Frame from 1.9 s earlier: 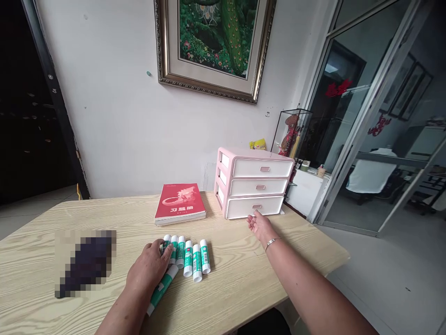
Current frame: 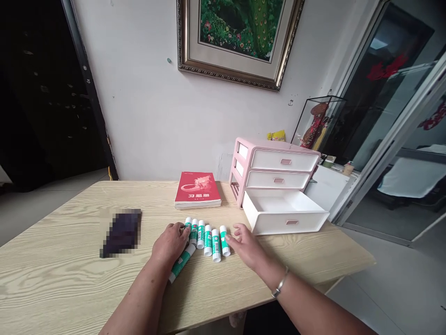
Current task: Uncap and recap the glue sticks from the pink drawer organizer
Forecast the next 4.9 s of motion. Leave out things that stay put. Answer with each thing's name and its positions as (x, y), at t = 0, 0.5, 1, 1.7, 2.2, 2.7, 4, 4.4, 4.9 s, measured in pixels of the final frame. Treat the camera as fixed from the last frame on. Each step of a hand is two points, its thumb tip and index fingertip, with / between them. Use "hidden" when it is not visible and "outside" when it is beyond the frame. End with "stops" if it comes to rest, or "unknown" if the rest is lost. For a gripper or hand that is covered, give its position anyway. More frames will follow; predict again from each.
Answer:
bunch of three green-and-white glue sticks: (216, 243) (213, 238) (220, 236) (265, 204) (264, 206) (268, 204) (268, 204) hidden hidden
green-and-white glue stick: (201, 234) (201, 234) (201, 234) (201, 234) (201, 234) (218, 241) hidden hidden hidden
pair of green-and-white glue sticks: (191, 230) (191, 230) (191, 230) (191, 230) (191, 230) (191, 230) (208, 224) (254, 188) (262, 204)
left hand: (188, 226)/(186, 228) (188, 227)/(185, 229) (188, 228)/(187, 233) (189, 227)/(187, 234) (189, 227)/(188, 234) (191, 231)/(192, 230) (191, 237)/(197, 238) stops
right hand: (223, 237)/(230, 228) (213, 249)/(216, 234) (231, 247)/(224, 230) (275, 212)/(266, 205) (261, 201)/(262, 198) (218, 231)/(223, 229) (216, 230)/(213, 217) (256, 197)/(256, 184) (268, 215)/(265, 209)

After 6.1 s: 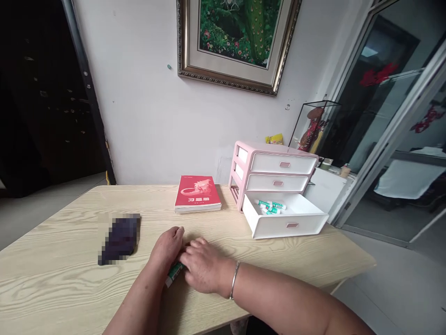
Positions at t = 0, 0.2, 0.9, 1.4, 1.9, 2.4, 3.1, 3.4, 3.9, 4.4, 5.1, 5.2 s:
white bottom drawer with pink handle: (288, 221) (288, 221) (288, 221) (288, 221) (286, 222) (279, 212) (272, 204) stops
large green-and-white glue stick: (175, 271) (180, 267) (267, 203) (273, 206) hidden hidden hidden hidden hidden hidden hidden hidden
left hand: (181, 228)/(185, 238) (185, 227)/(185, 239) (188, 230)/(187, 242) (190, 232)/(188, 243) (189, 233)/(187, 245) (191, 234)/(188, 245) (191, 236)/(189, 246) (190, 236)/(189, 246) (191, 236)/(189, 245) (191, 233)/(193, 226) (180, 191)/(173, 155) (180, 193)/(173, 154)
right hand: (183, 274)/(182, 267) (188, 269)/(190, 264) (269, 207)/(266, 205) (276, 208)/(274, 200) (275, 227)/(297, 221) (267, 214)/(289, 209) (260, 205)/(280, 200) (259, 203)/(279, 199) (261, 208)/(275, 203) (227, 228)/(226, 216) (231, 184)/(230, 155) (228, 186)/(228, 155)

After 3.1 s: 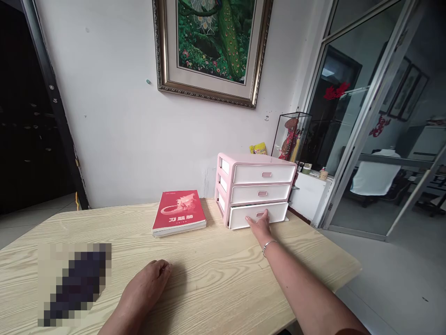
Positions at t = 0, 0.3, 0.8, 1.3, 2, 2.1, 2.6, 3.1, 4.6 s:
left hand: (171, 264)/(169, 277) (170, 264)/(169, 276) (171, 264)/(169, 275) (170, 261)/(174, 252) (145, 221)/(138, 178) (144, 223)/(137, 177) (143, 227)/(135, 184) (151, 234)/(143, 188) (156, 236)/(145, 190)
right hand: (247, 216)/(266, 209) (246, 215)/(265, 208) (248, 221)/(262, 213) (212, 249)/(211, 234) (208, 204)/(207, 171) (205, 206)/(204, 171) (196, 210)/(197, 175) (209, 214)/(213, 181) (212, 216)/(214, 182)

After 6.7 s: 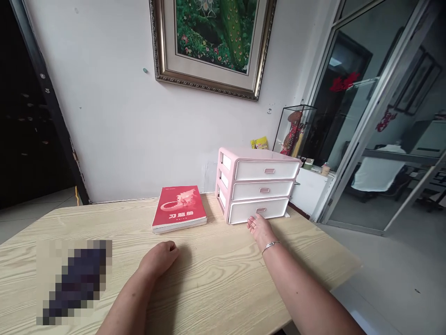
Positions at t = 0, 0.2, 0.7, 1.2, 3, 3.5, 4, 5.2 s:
white bottom drawer with pink handle: (259, 210) (260, 211) (260, 211) hidden (272, 229) stops
bunch of three green-and-white glue sticks: hidden hidden hidden hidden (245, 221) (245, 220) (245, 218) (173, 271)
left hand: (175, 252)/(174, 260) (175, 251)/(174, 260) (175, 251)/(175, 257) (175, 251)/(175, 258) (177, 252)/(177, 258) (177, 252)/(177, 258) (176, 252)/(177, 258) (182, 239)/(180, 246)

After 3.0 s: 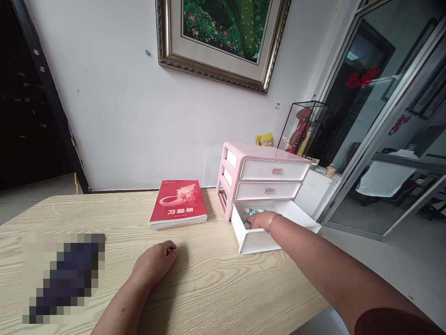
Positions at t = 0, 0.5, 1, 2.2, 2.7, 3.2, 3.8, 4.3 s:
bunch of three green-and-white glue sticks: (249, 223) (249, 222) (249, 220) (170, 278) (177, 288) (172, 298) stops
left hand: (174, 250)/(174, 256) (174, 251)/(175, 256) (174, 250)/(174, 256) (180, 238)/(178, 244) (184, 250)/(182, 248) (185, 255)/(187, 257) (184, 256)/(187, 253) (182, 256)/(187, 253)
right hand: (244, 226)/(245, 218) (252, 234)/(251, 225) (256, 227)/(251, 220) (165, 291)/(170, 260) (218, 239)/(212, 232) (260, 219)/(256, 213) (264, 232)/(256, 221) unknown

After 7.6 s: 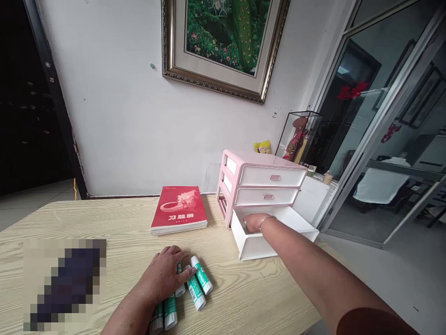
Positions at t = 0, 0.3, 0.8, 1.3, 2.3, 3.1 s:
pair of green-and-white glue sticks: (247, 224) (254, 215) (212, 244) (194, 249) (202, 262) (205, 264)
left hand: (193, 268)/(194, 256) (193, 268)/(194, 255) (184, 265)/(186, 245) (179, 266)/(188, 242) (178, 269)/(189, 251) (179, 267)/(187, 249)
right hand: (252, 230)/(246, 225) (263, 222)/(255, 216) (220, 259)/(203, 241) (199, 257)/(190, 252) (220, 266)/(217, 253) (268, 233)/(274, 234)

